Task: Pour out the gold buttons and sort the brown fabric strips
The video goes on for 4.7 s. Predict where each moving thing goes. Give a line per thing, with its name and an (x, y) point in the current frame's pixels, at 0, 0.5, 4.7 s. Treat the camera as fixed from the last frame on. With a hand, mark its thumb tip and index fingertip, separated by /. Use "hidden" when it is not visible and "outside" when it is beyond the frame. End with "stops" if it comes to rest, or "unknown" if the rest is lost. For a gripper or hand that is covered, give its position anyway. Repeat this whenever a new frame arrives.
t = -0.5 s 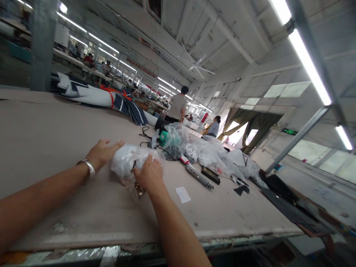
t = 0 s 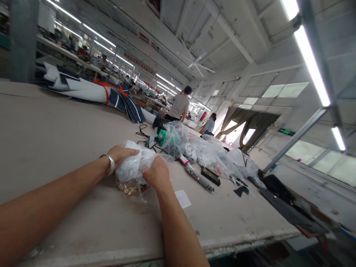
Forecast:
clear plastic bag with white contents: (135, 167) (140, 163) (132, 155)
pile of gold buttons: (131, 188) (140, 187) (133, 188)
left hand: (139, 146)/(135, 150) (150, 144)/(142, 141) (131, 147)/(128, 146)
right hand: (144, 167)/(152, 160) (154, 161)/(159, 149) (141, 160)/(147, 153)

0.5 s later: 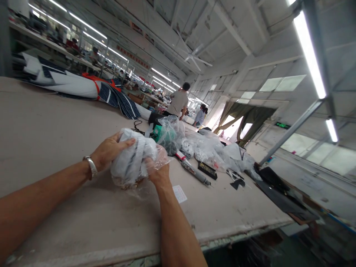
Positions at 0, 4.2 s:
clear plastic bag with white contents: (133, 159) (125, 151)
left hand: (142, 139)/(135, 137) (124, 144)/(121, 143)
right hand: (148, 157)/(154, 145) (136, 156)/(142, 150)

